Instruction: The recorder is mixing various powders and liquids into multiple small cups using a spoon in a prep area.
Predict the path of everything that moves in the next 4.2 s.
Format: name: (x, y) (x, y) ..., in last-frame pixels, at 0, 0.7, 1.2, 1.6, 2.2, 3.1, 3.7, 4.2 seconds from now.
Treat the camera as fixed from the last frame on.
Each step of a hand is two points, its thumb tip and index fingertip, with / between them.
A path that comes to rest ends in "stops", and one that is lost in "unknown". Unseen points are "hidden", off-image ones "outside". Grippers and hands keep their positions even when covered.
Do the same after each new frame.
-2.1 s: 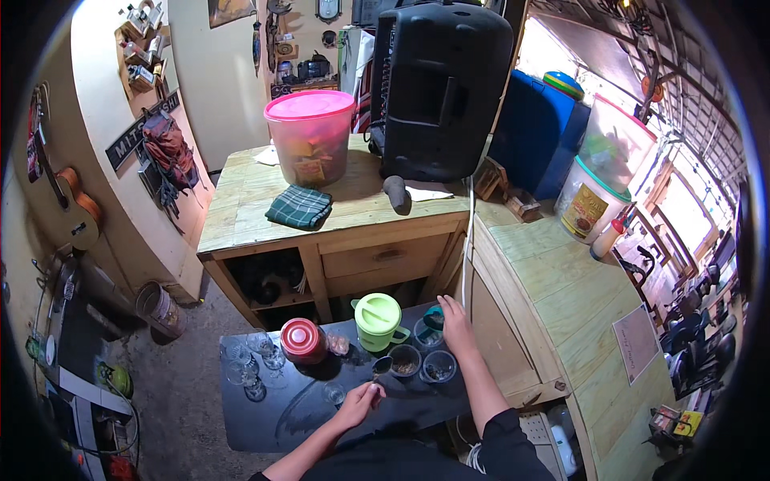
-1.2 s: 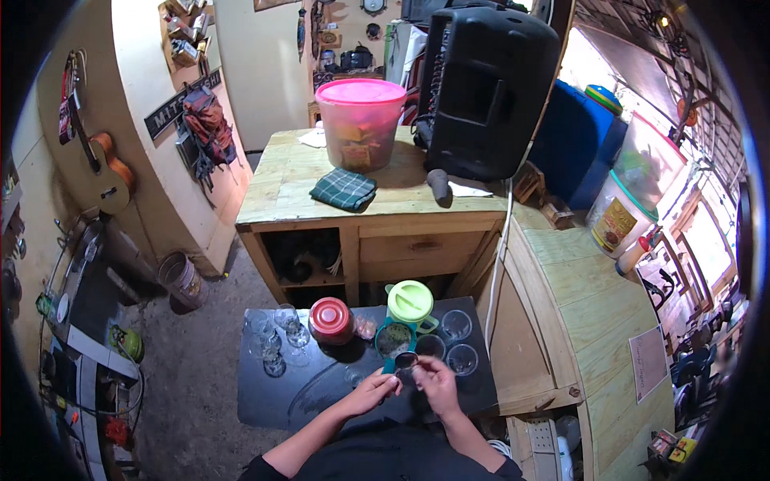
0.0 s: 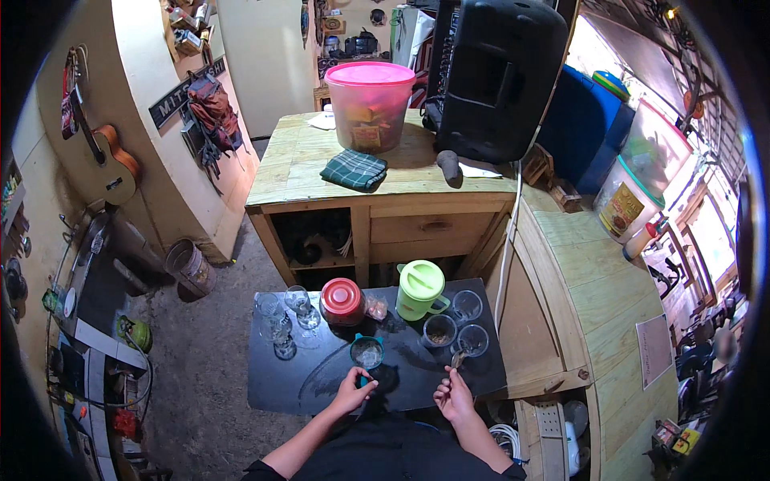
metal spoon: (456, 364) (449, 346) (434, 337) (426, 338) (422, 349) (425, 350) (428, 350) (434, 351)
clear plastic cup of dried leaves: (439, 329) (439, 329) (439, 329) (434, 331) (420, 344) (406, 353) stops
left hand: (378, 382)/(368, 378) (364, 381)/(358, 379) (366, 384)/(350, 373) (365, 388)/(346, 371) (364, 386)/(353, 376) stops
right hand: (455, 370)/(446, 369) (455, 354)/(455, 351) (431, 346)/(440, 342) (430, 346)/(436, 347) (423, 362)/(432, 361) (430, 348)/(434, 346) (432, 343)/(430, 342) (447, 342)/(444, 342)

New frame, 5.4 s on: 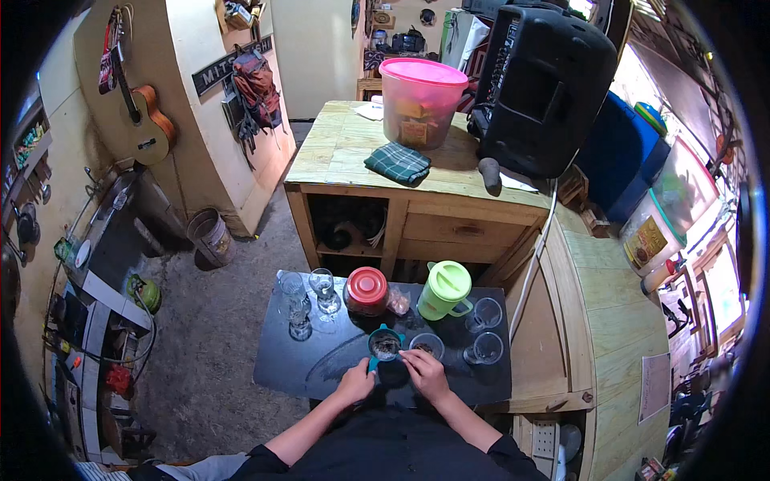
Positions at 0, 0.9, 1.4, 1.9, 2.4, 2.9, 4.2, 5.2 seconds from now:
metal spoon: (402, 354) (434, 352) (442, 354) (444, 354) (432, 352) (442, 352) (403, 347) (439, 352)
right hand: (406, 362)/(403, 353) (440, 350)/(438, 349) (452, 349)/(449, 348) (454, 347)/(450, 346) (440, 341)/(437, 341) (456, 344)/(453, 343) (412, 344)/(408, 341) (436, 356)/(442, 343)

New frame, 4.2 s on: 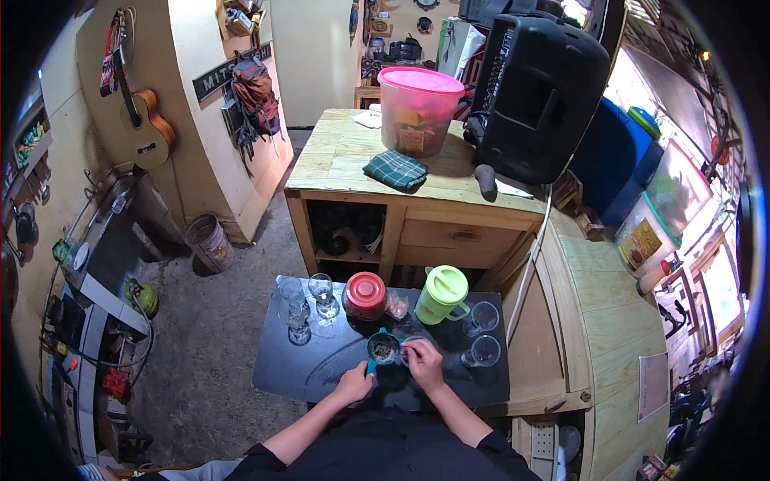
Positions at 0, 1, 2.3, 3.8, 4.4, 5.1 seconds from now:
metal spoon: (401, 350) (436, 356) (460, 354) stops
clear plastic cup of dried leaves: (415, 350) (424, 352) (443, 343) stops
green lidded pitcher: (443, 295) (443, 295) (440, 295) (425, 378) (412, 377) (415, 378)
right hand: (409, 347)/(405, 344) (433, 360)/(439, 347) (448, 286)/(453, 290) (434, 371)/(453, 355) (412, 364)/(436, 348) (413, 362)/(439, 347)

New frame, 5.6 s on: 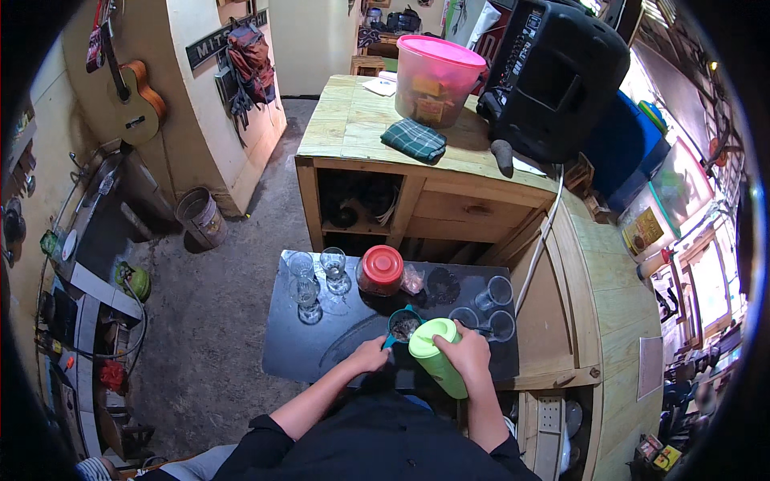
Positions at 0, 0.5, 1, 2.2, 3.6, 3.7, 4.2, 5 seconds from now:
right hand: (436, 339)/(459, 322) (438, 336)/(460, 318) (436, 336)/(456, 316) (435, 341)/(455, 318) (434, 332)/(454, 312) (434, 332)/(455, 312) (437, 331)/(457, 311) (451, 330)/(467, 317)

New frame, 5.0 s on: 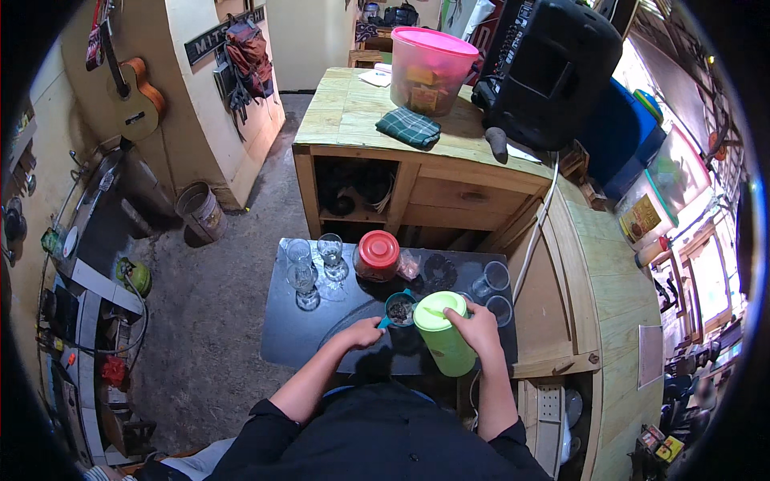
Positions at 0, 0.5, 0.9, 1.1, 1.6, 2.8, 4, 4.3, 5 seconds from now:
metal spoon: hidden hidden hidden (475, 310) hidden (475, 304) (413, 308) (421, 313) (420, 302)
green lidded pitcher: (445, 331) (443, 331) (503, 292) (483, 243) (452, 251) stops
right hand: (448, 312)/(464, 300) (443, 316)/(459, 299) (539, 284)/(531, 278) (504, 239)/(500, 241) (464, 244)/(469, 244) (470, 308)/(472, 305) (416, 324)/(414, 318) (424, 329)/(423, 322) (423, 308)/(425, 302)

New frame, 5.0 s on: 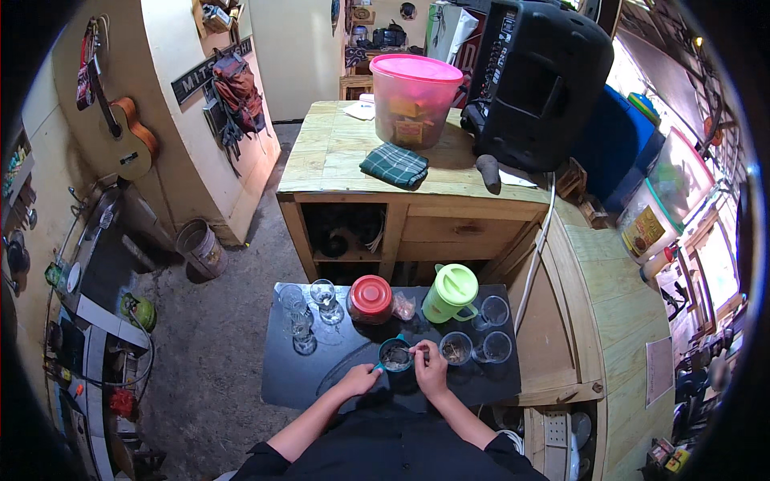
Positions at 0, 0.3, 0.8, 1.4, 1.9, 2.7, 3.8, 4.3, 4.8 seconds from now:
metal spoon: (413, 351) (412, 356) (411, 355) (412, 353) (410, 351) (412, 357) (414, 349) (413, 348) (397, 356)
right hand: (419, 352)/(421, 346) (418, 359)/(423, 355) (414, 355)/(418, 351) (417, 354)/(416, 352) (416, 347)/(421, 346) (417, 353)/(420, 350) (421, 342)/(422, 341) (422, 340)/(424, 340) (409, 358)/(404, 353)

